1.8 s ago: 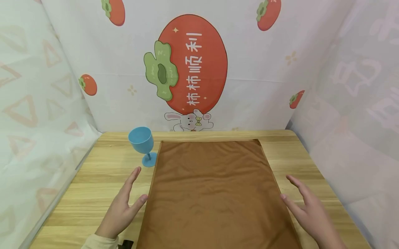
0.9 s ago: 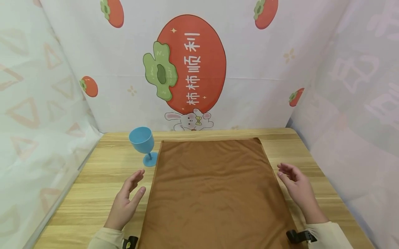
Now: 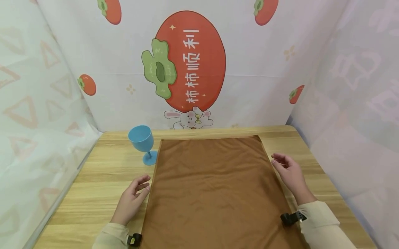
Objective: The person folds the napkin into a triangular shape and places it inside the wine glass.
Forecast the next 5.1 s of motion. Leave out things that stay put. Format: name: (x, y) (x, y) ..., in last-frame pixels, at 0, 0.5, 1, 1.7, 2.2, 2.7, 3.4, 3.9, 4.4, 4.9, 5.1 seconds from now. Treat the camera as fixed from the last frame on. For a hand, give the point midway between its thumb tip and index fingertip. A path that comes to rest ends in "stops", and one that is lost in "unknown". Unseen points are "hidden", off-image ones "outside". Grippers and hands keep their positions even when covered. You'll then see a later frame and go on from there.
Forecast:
brown cloth napkin: (216, 189) (216, 189) (216, 189) (216, 189) (216, 189) (216, 189) (217, 186) (217, 186) (221, 183) (224, 181) (225, 182)
left hand: (148, 182) (149, 184) (151, 186) (152, 187) (153, 188) (153, 187) (153, 187) (152, 187) (154, 187) (156, 188) (159, 189)
right hand: (274, 158) (271, 154) (271, 152) (268, 151) (267, 150) (264, 144) (257, 140) (258, 142) (263, 137) (266, 133) (266, 132)

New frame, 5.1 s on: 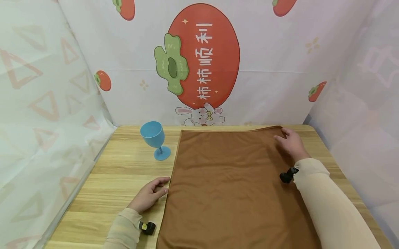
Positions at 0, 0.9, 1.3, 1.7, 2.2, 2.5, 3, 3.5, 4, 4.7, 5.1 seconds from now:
brown cloth napkin: (235, 182) (234, 184) (232, 184) (230, 184) (228, 185) (227, 186) (225, 187) (223, 189) (221, 192) (218, 195) (217, 197)
right hand: (280, 131) (275, 135) (272, 137) (266, 139) (260, 143) (257, 145) (250, 150) (246, 155) (240, 160) (232, 168) (228, 170)

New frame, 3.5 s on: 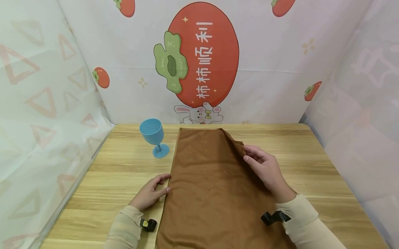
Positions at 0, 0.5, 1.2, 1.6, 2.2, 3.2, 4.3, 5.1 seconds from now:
brown cloth napkin: (223, 186) (221, 189) (218, 192) (217, 194) (215, 197) (214, 199) stops
right hand: (245, 153) (239, 157) (231, 165) (228, 168) (218, 176) (206, 190) (192, 205) (181, 219)

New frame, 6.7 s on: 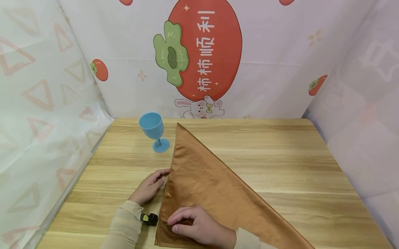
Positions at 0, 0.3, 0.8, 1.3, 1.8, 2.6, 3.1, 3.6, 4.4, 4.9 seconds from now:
right hand: (169, 229) (167, 232) (166, 235) (165, 240) (166, 242) (183, 231) (190, 226) (196, 221) (219, 217) (231, 216)

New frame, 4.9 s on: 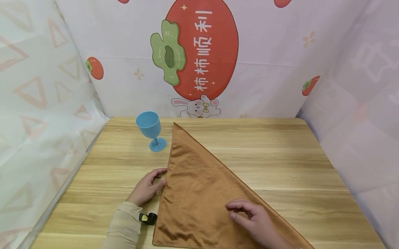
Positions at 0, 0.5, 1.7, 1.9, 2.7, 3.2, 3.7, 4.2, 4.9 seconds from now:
brown cloth napkin: (209, 201) (209, 201) (209, 201) (209, 201) (209, 201) (210, 200) (211, 199) (214, 196) (217, 191)
right hand: (229, 213) (244, 209) (273, 209) (276, 213) (285, 223) (288, 220) (288, 217) (289, 210) (289, 197)

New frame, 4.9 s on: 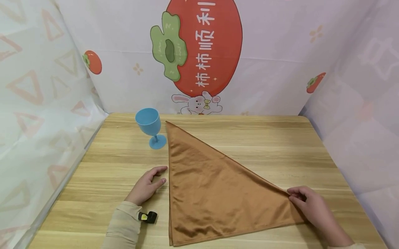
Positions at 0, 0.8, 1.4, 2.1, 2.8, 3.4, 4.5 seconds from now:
brown cloth napkin: (218, 191) (222, 184) (224, 179) (226, 174) (227, 171) stops
right hand: (291, 197) (291, 183) (291, 173) (289, 162) (287, 152) (283, 149) (278, 151)

